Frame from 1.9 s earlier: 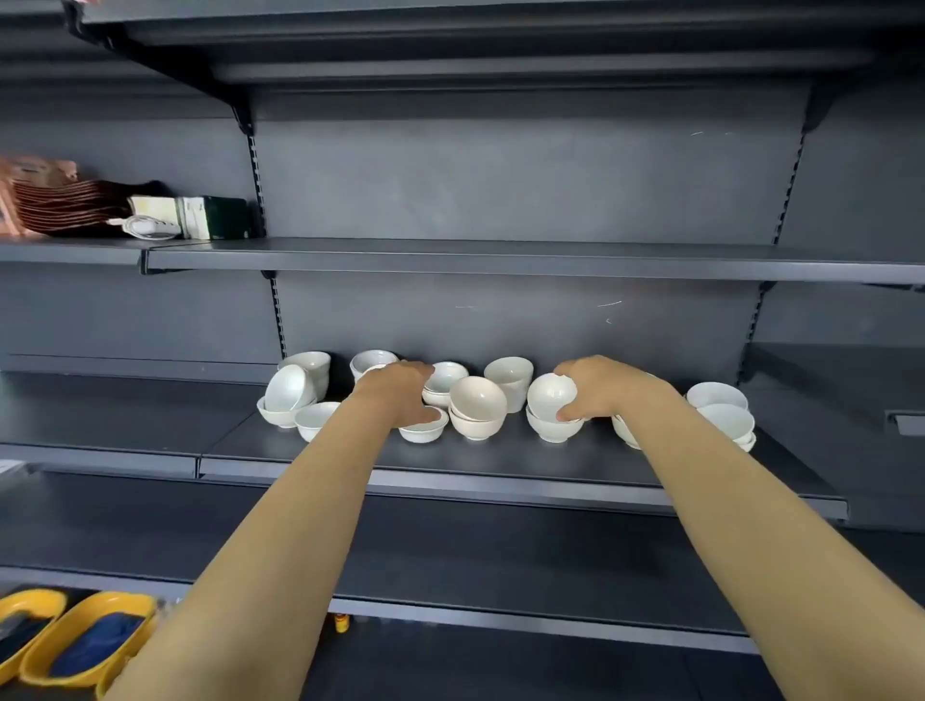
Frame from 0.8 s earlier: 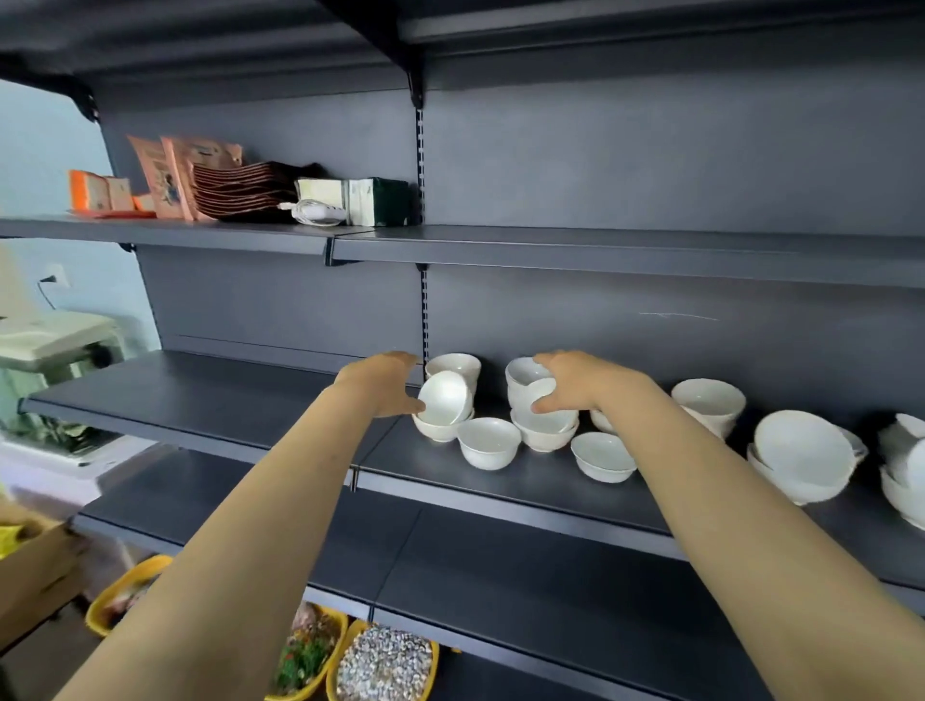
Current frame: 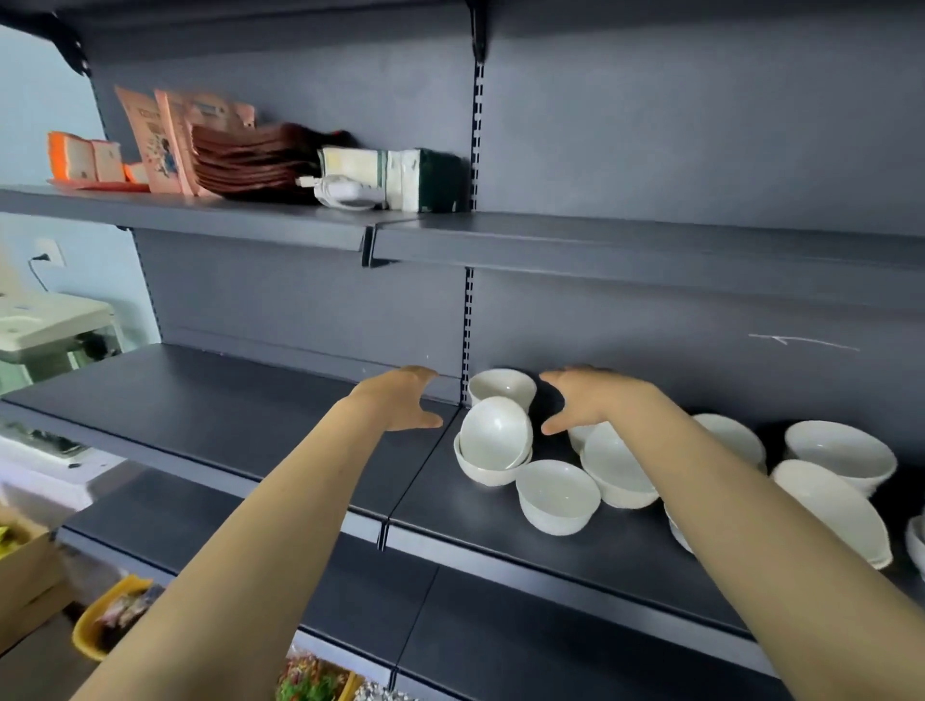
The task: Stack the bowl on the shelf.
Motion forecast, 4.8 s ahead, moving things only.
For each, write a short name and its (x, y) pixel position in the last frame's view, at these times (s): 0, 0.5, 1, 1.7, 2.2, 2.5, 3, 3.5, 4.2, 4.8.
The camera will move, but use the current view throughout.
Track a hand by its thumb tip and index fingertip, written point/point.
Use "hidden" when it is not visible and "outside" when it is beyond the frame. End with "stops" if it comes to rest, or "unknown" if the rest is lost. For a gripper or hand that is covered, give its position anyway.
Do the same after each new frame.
white ceramic bowl: (494, 432) (494, 432) (490, 430) (492, 433) (488, 439) (481, 441) (481, 442) (468, 437) (469, 437) (476, 439)
white ceramic bowl: (488, 470) (488, 470) (482, 469) (485, 473) (476, 476) (468, 477) stops
left hand: (441, 417)/(436, 366) (448, 470)/(447, 422) (465, 473)/(474, 427) (461, 468)/(474, 428) (451, 471)/(468, 431) (444, 473)/(461, 433) stops
right hand: (540, 427)/(543, 382) (521, 439)/(522, 398) (514, 424)/(522, 418) (522, 421)/(519, 424) (516, 427)/(512, 429) (513, 434)/(505, 431) (509, 435)/(503, 433) (446, 462)/(484, 413) (452, 465)/(492, 411) (523, 500)/(556, 447)

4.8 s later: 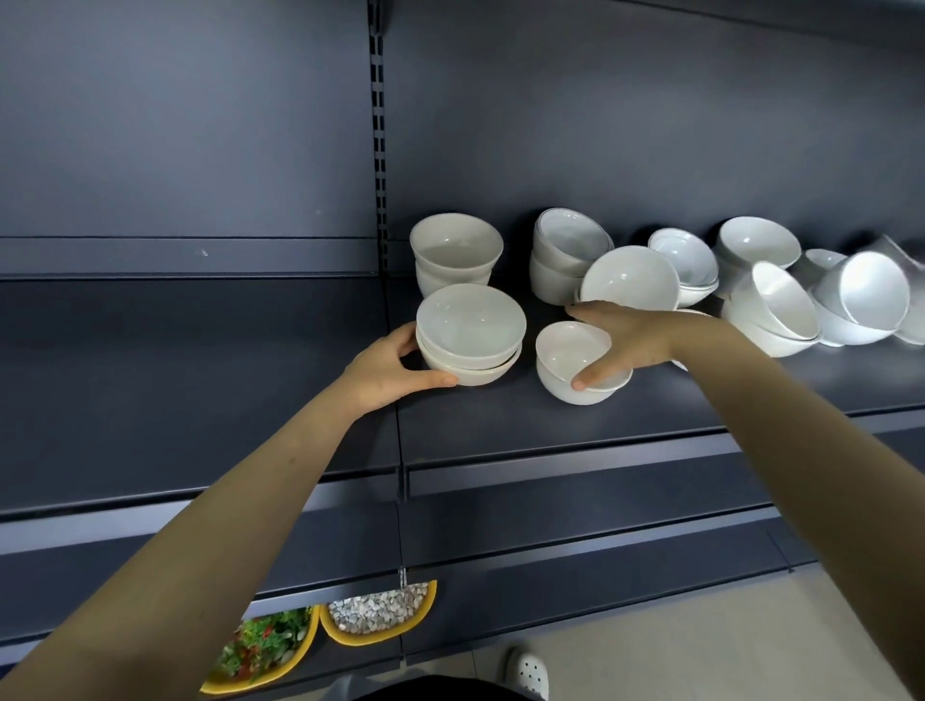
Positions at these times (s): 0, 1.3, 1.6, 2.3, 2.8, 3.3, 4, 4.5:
white ceramic bowl: (471, 324) (419, 314) (407, 310) (360, 277) (348, 274) (348, 277) (351, 276) (355, 285)
white ceramic bowl: (471, 371) (422, 362) (412, 359) (370, 326) (360, 320) (359, 321) (358, 319) (349, 322)
wide cream bowl: (457, 246) (457, 246) (457, 246) (449, 246) (448, 270) (440, 344) stops
white ribbed bowl: (581, 361) (542, 352) (546, 347) (546, 347) (546, 347) (546, 347) (539, 350) (534, 349)
left hand: (459, 380)/(436, 319) (413, 371)/(392, 315) (400, 367)/(381, 309) (368, 333)/(323, 291) (365, 325)/(310, 284) (362, 326)/(304, 279) (361, 325)/(313, 287) (374, 343)/(350, 334)
right hand: (572, 384)/(566, 307) (520, 362)/(529, 302) (488, 297)/(500, 248) (438, 275)/(461, 199) (443, 306)/(445, 230) (438, 387)/(434, 305) (523, 377)/(520, 299) (516, 374)/(514, 299)

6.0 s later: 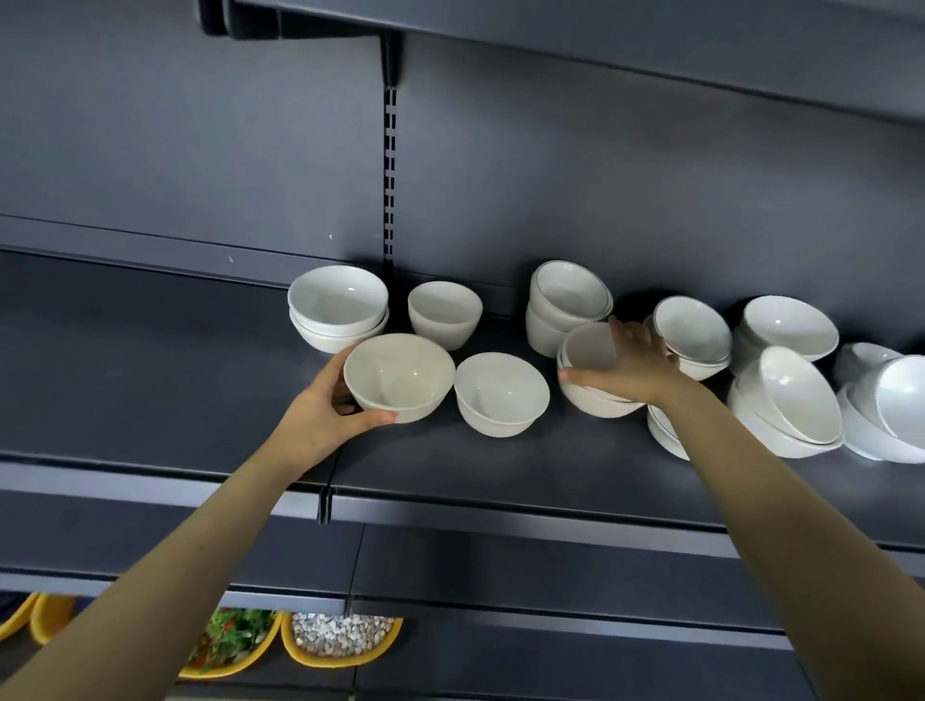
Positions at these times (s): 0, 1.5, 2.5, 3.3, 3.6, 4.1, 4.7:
wide cream bowl: (399, 377) (366, 376) (390, 386) (411, 381) (411, 382) (403, 381) (388, 411)
white ceramic bowl: (600, 357) (326, 283) (339, 288) stops
wide cream bowl: (600, 402) (600, 402) (600, 402) (600, 380) (600, 378) (478, 340) (386, 362)
left hand: (394, 418)/(371, 344) (349, 417)/(333, 331) (377, 423)/(359, 344) (404, 417)/(381, 344) (403, 416)/(381, 342) (399, 420)/(376, 351) (389, 419)/(366, 353)
right hand: (558, 375)/(608, 314) (289, 312)/(329, 241) (490, 323)/(519, 284) (557, 391)/(584, 334) (558, 384)/(590, 337) (439, 371)/(467, 298) (348, 390)/(374, 308)

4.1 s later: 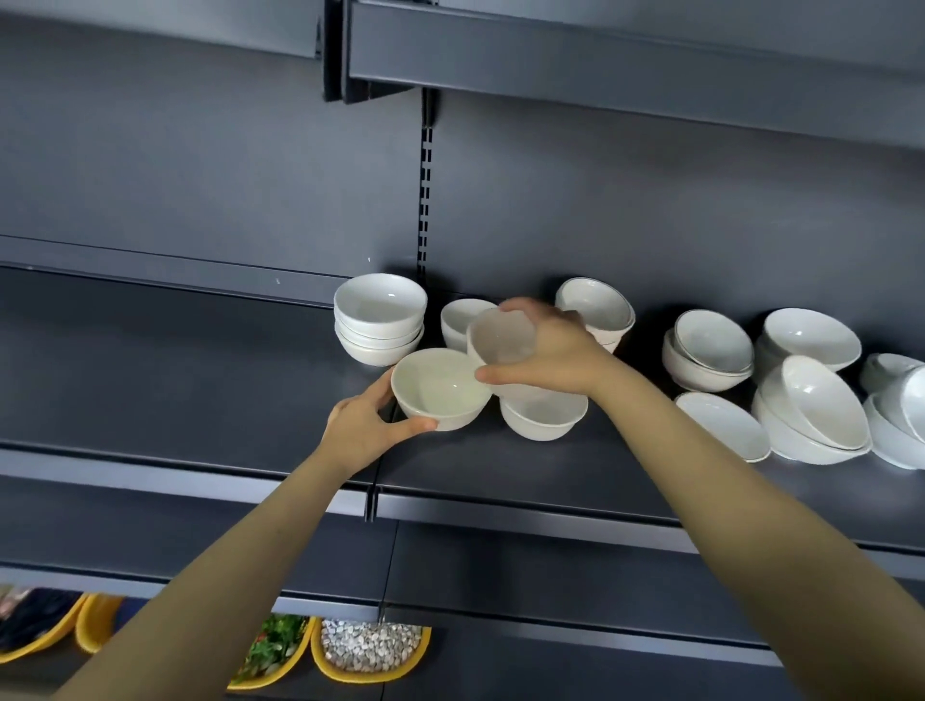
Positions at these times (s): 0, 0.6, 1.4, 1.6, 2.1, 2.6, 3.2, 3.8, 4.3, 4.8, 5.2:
wide cream bowl: (439, 387) (426, 414) (407, 418) (433, 410) stops
wide cream bowl: (510, 347) (423, 368) stops
small gold-rimmed bowl: (596, 305) (596, 305) (596, 305) (596, 305) (596, 305) (594, 305) (607, 302) (605, 293) (634, 371) (629, 397) (624, 408)
left hand: (437, 422)/(414, 359) (429, 421)/(405, 362) (408, 425)/(368, 342) (451, 397)/(417, 311) (587, 334)/(551, 298) (575, 310)/(556, 303) (565, 295)/(571, 300) (563, 282)/(576, 276) (601, 345)/(605, 342) (601, 370)/(592, 375) (608, 381)/(599, 372)
right hand: (476, 374)/(498, 310) (392, 394)/(413, 320) (501, 353)/(519, 324) (550, 338)/(573, 311) (632, 333)/(646, 303) (623, 326)/(623, 298) (632, 331)/(632, 304) (678, 305)/(668, 299) (680, 293)/(664, 289) (671, 299)/(656, 295) (635, 293)/(628, 283)

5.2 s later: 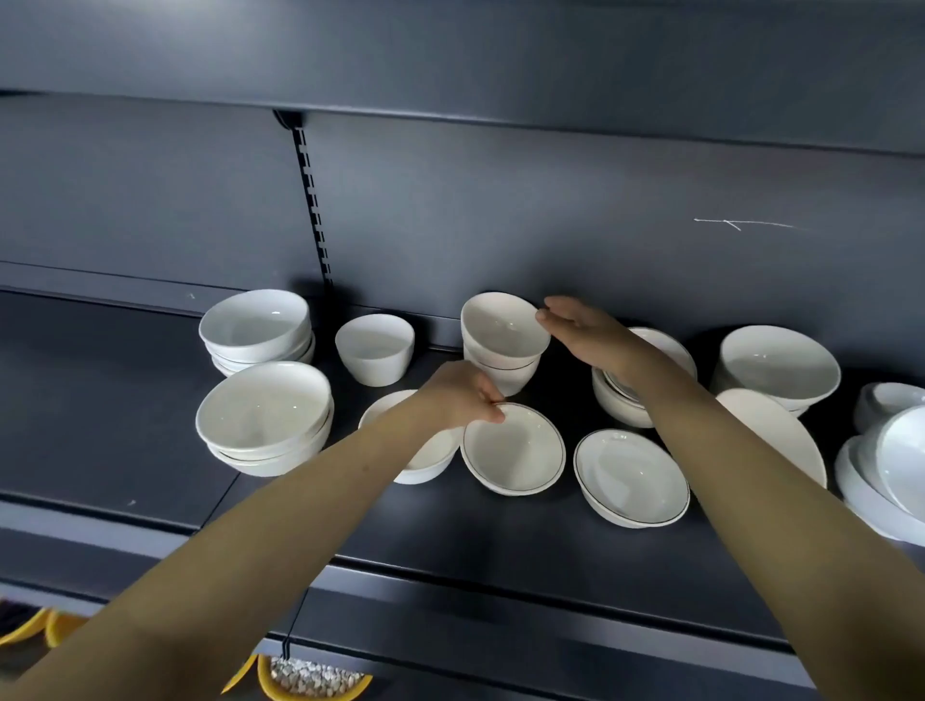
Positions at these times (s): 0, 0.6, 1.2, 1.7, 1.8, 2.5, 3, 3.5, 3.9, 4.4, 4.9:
wide cream bowl: (263, 409) (263, 409) (261, 408) (254, 438) (254, 440) (275, 410) stops
deep off-white bowl: (504, 330) (497, 329) (362, 319) (249, 386) (254, 388) (226, 297) (242, 306) (247, 310) stops
left hand: (502, 414)/(501, 402) (312, 396)/(289, 339) (241, 462)/(223, 361) (232, 457)/(238, 381) (230, 456)/(237, 382) (209, 382)/(192, 340) (231, 380)/(224, 325) (207, 379)/(208, 335) (209, 457)/(213, 381) (250, 448)/(211, 377) (258, 449)/(230, 388)
right hand: (535, 311)/(542, 297) (457, 347)/(509, 290) (316, 346)/(364, 280) (169, 419)/(245, 337) (181, 421)/(245, 338) (157, 318)/(216, 255) (185, 325)/(234, 270) (212, 303)/(267, 270) (326, 410)/(387, 389) (453, 455)/(515, 429) (472, 477)/(534, 413)

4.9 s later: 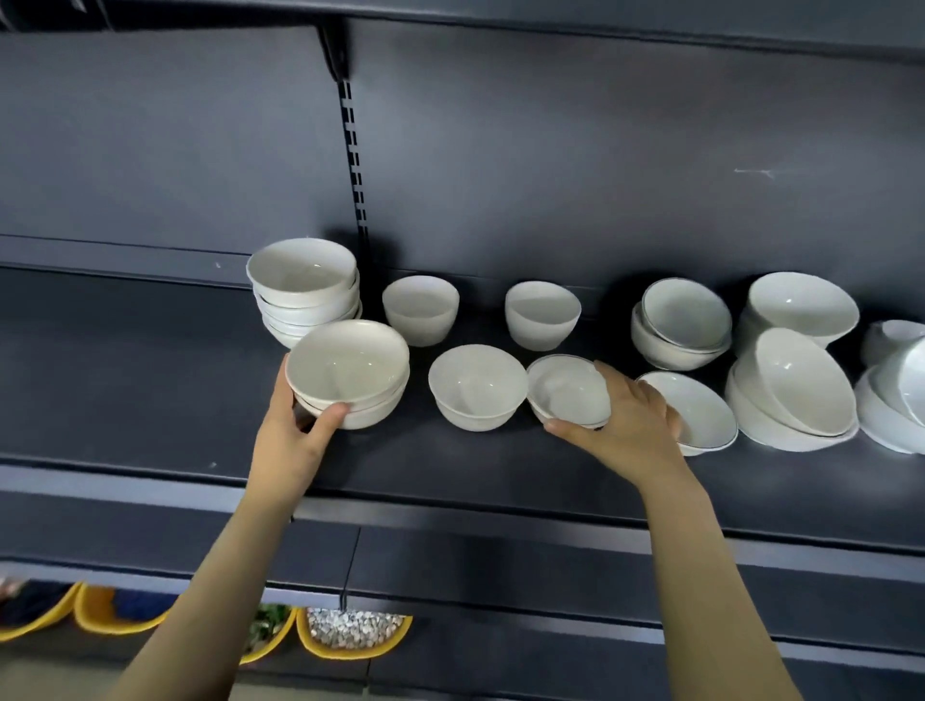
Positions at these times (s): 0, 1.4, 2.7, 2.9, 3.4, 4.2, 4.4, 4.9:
wide cream bowl: (354, 413) (366, 410) (361, 411) (349, 417) (321, 422) (300, 419) stops
wide cream bowl: (347, 364) (350, 365) (347, 363) (340, 366) (323, 371) stops
deep off-white bowl: (302, 272) (302, 272) (302, 272) (302, 272) (302, 272) (302, 272) (314, 271) (301, 248)
white ribbed bowl: (478, 386) (478, 386) (451, 381) (445, 376) (401, 375) (370, 362) stops
left hand: (349, 403)/(311, 347) (375, 408)/(311, 360) (357, 406)/(287, 341) (343, 414)/(284, 346) (306, 413)/(277, 344) (274, 294)/(243, 225) (318, 292)/(301, 219) (308, 275)/(301, 204)
right hand: (548, 419)/(595, 360) (534, 409)/(574, 342) (438, 418)/(468, 333) (431, 408)/(465, 331) (377, 409)/(407, 324) (352, 389)/(397, 326) (341, 400)/(391, 327) (323, 437)/(385, 364)

